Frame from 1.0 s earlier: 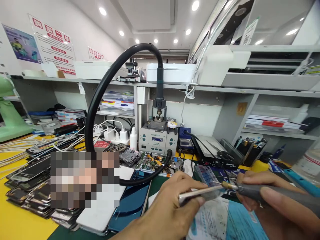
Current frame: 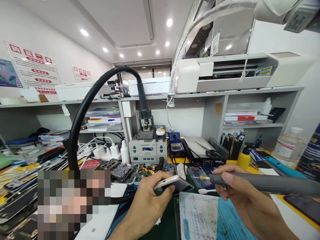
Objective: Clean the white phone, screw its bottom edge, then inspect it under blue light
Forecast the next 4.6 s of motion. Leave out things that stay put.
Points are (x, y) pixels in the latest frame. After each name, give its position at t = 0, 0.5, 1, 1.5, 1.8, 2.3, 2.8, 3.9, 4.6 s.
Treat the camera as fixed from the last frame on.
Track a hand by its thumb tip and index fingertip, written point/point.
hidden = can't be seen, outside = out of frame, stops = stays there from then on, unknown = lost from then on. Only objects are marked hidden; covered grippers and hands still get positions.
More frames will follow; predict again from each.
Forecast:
white phone: (174, 184) (183, 200) (181, 198) (177, 187) (178, 189) (179, 193) stops
gray pen-shaped electric rotary tool: (267, 183) (278, 182) (264, 181) (261, 180) (260, 186) (257, 186) (255, 189) (251, 193) (250, 191)
left hand: (175, 184)/(177, 186) (187, 205)/(199, 199) (189, 200)/(195, 198) (183, 190)/(189, 184) (184, 192)/(189, 189) (186, 196)/(188, 191) stops
right hand: (224, 172)/(217, 175) (232, 169)/(223, 173) (216, 165)/(213, 171) (216, 167)/(209, 167) (222, 180)/(213, 186) (217, 178)/(210, 185) (214, 180)/(207, 187) (210, 184)/(203, 189) (211, 185)/(204, 190)

